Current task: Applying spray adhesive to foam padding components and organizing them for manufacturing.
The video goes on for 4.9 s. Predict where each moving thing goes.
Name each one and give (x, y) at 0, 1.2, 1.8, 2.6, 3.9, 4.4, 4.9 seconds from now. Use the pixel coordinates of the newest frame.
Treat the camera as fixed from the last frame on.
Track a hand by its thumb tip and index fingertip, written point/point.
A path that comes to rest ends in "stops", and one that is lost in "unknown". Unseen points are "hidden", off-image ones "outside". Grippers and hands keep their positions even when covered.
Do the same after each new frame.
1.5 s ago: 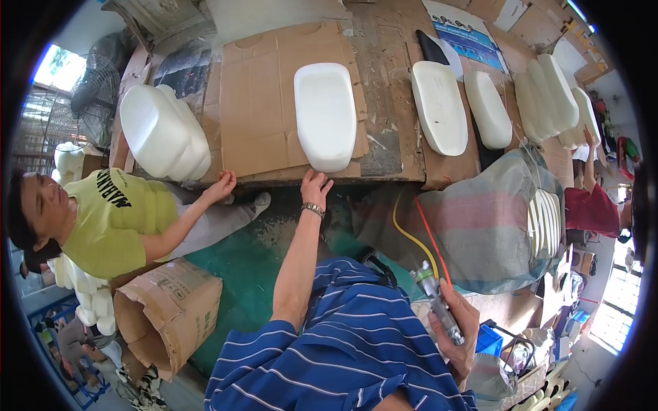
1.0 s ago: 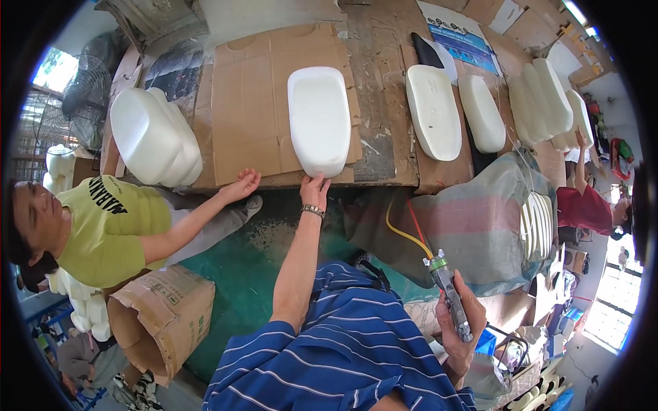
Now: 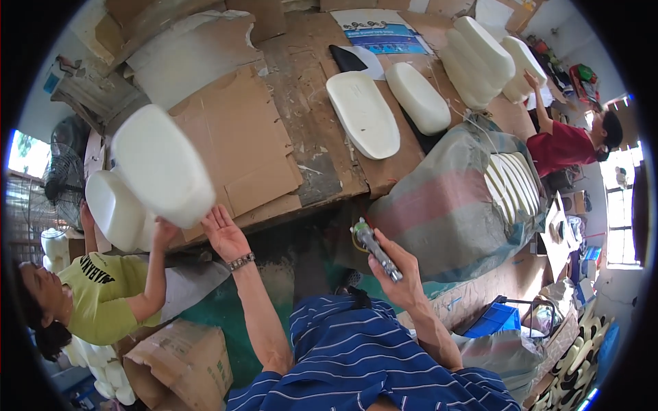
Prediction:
metal spray gun: (376, 250) (319, 160) stops
white foam pad: (162, 166) (114, 182) hidden hidden hidden hidden hidden
yellowish foam pad: (363, 114) (361, 106) (278, 119) (261, 143) (243, 107) hidden hidden
white foam pad: (417, 98) (417, 98) (417, 98) (415, 99) (259, 163) (248, 169) (247, 157)
left hand: (210, 221)/(207, 210) (296, 182)/(297, 179) (271, 161)/(267, 158) (256, 186)/(243, 182) (236, 164)/(234, 167) (224, 177)/(227, 183) (252, 157)/(237, 148)
right hand: (374, 264)/(377, 231) (365, 142)/(366, 136) (327, 147)/(323, 149) (431, 117)/(435, 129) (268, 150)/(276, 142) (252, 154)/(272, 148) (476, 186)/(486, 187)

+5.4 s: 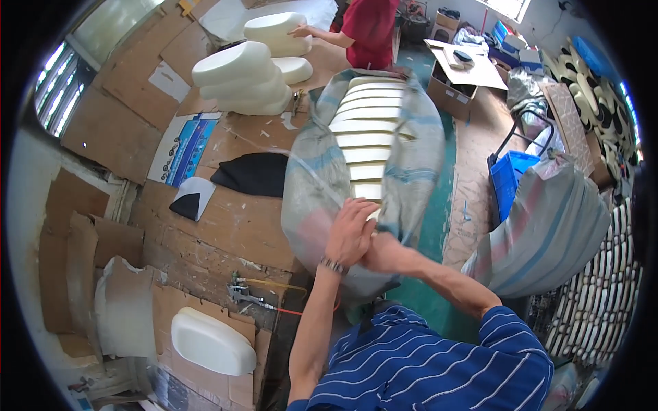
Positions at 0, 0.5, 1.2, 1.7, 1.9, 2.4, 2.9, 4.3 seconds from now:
large woven sack: (360, 185) (381, 190) (334, 211) stops
white foam pad: hidden (378, 195) (384, 194) (379, 193) (385, 189) (382, 185) (381, 207) (191, 334)
white foam pad: hidden (376, 218) (380, 216) (375, 216) (382, 212) (378, 218) (357, 245) (191, 361)
white foam pad: hidden (369, 240) (371, 236) (369, 231) (377, 226) (383, 231) (343, 257) (203, 364)
left hand: (367, 218)/(369, 204) (345, 277)/(336, 272) (379, 243)/(362, 244) (382, 233)/(362, 241) (372, 236)/(360, 241) (366, 234)/(367, 230) (309, 265)/(311, 243) (188, 372)/(193, 358)
right hand: (360, 257)/(367, 256) (432, 255)/(440, 259) (403, 181)/(403, 171) (409, 182)/(398, 185) (396, 171)/(386, 180) (384, 157)/(377, 161) (407, 202)/(393, 195) (174, 350)/(172, 323)

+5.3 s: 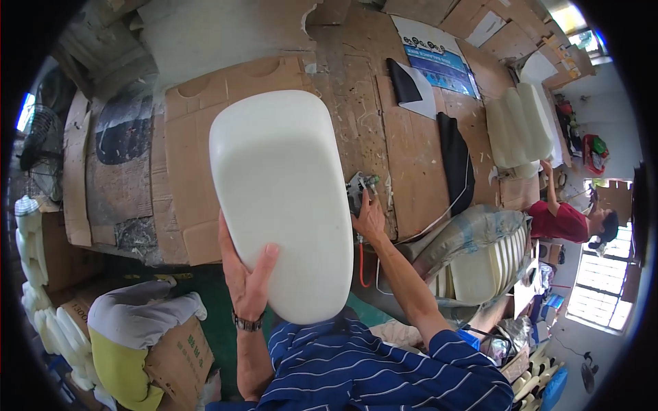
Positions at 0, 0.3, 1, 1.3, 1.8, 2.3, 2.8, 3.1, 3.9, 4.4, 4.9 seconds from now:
metal spray gun: (359, 192) (374, 191) (469, 406) outside outside outside outside outside outside outside outside
white foam pad: (282, 200) (298, 213) (293, 209) (284, 206) (301, 193) (295, 191) (293, 193) (290, 194) (287, 200) (291, 201) (209, 195)
left hand: (272, 245)/(227, 210) (282, 233)/(246, 197) (298, 274)/(263, 242) (290, 285)/(256, 245) (304, 272)/(270, 241) (298, 272)/(264, 240) (296, 275)/(262, 241) (294, 277)/(261, 243) (293, 281)/(278, 260) (298, 285)/(281, 262) (215, 299)/(213, 273)
right hand: (356, 213)/(369, 189) (371, 208)/(384, 191) (449, 389)/(459, 377) (439, 404)/(449, 386) outside/(448, 401) outside/(432, 410) outside outside/(434, 409) outside outside/(461, 395) outside/(439, 385)

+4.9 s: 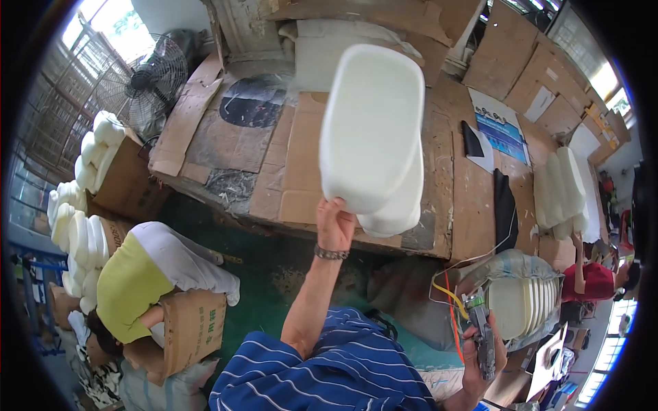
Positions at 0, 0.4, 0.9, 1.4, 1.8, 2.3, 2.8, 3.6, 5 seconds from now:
metal spray gun: (481, 334) (462, 324) (464, 322) (473, 328) (466, 340) (463, 351) (471, 356) (487, 337) (458, 320)
white foam pad: (372, 126) (264, 115) (268, 123) (268, 123) (268, 123) (268, 123) (268, 123) (268, 123) hidden
white foam pad: (401, 211) (401, 211) (393, 162) (400, 168) (402, 170) (400, 170) (398, 171) (395, 163) (269, 119)
left hand: (337, 198)/(340, 184) (245, 154)/(249, 147) (376, 215)/(361, 209) (385, 213)/(370, 203) (382, 214)/(369, 202) (379, 224)/(369, 213) (379, 222)/(368, 212) (380, 216)/(369, 202) (383, 206)/(359, 192)
right hand: (468, 341)/(493, 313) (453, 332)/(474, 304) (452, 329)/(474, 302) (458, 337)/(480, 310) (459, 347)/(481, 319) (454, 364)/(473, 333) (463, 366)/(481, 339) (475, 343)/(498, 316) (449, 328)/(469, 301)

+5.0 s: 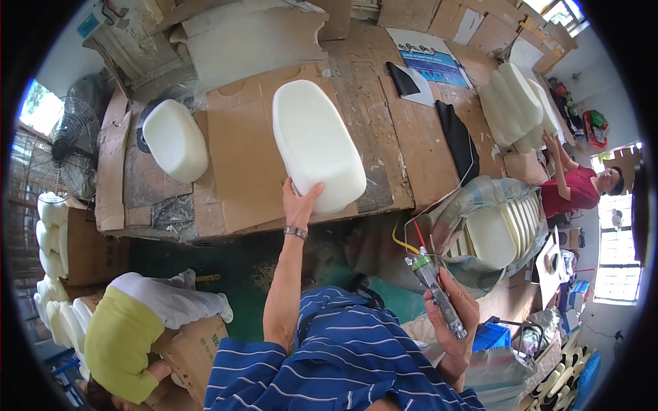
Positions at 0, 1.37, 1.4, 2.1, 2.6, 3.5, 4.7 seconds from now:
metal spray gun: (436, 293) (442, 320) (442, 320) (465, 304) (465, 300) (433, 303) (437, 313)
white foam pad: (318, 145) (320, 144) (320, 145) (319, 146) (318, 146) (220, 156) (217, 157)
left hand: (320, 184)/(292, 176) (323, 206)/(297, 189) (323, 206)/(298, 188) (321, 206)/(298, 192) (313, 201)/(304, 190) (218, 196)/(216, 193) (324, 201)/(305, 195)
right hand: (429, 304)/(443, 269) (436, 333)/(444, 300) (436, 333)/(442, 301) (454, 315)/(471, 281) (454, 313)/(470, 279) (429, 315)/(439, 279) (434, 320)/(446, 288)

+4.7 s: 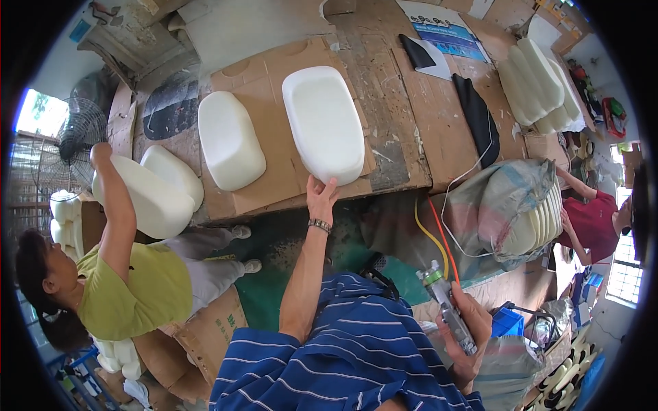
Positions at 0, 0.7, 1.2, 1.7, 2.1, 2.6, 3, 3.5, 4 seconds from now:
metal spray gun: (447, 308) (465, 311) (491, 297) (467, 271) (448, 235) (426, 223) (430, 231) (443, 238) (450, 261)
white foam pad: (323, 123) (322, 125) (321, 124) (323, 124) (296, 101) (218, 110) (210, 127) stops
left hand: (334, 180)/(315, 173) (329, 197)/(320, 187) (328, 187)/(319, 180) (332, 183)/(326, 177) (295, 159)/(293, 149) (226, 153)/(222, 145) (283, 161)/(270, 165) (331, 157)/(306, 149) (328, 210)/(321, 204)
right hand: (444, 316)/(459, 282) (458, 325)/(472, 288) (484, 310)/(496, 275) (462, 290)/(471, 248) (442, 246)/(451, 209) (427, 239)/(430, 200) (431, 247)/(433, 206) (440, 252)/(447, 213) (450, 275)/(454, 238)

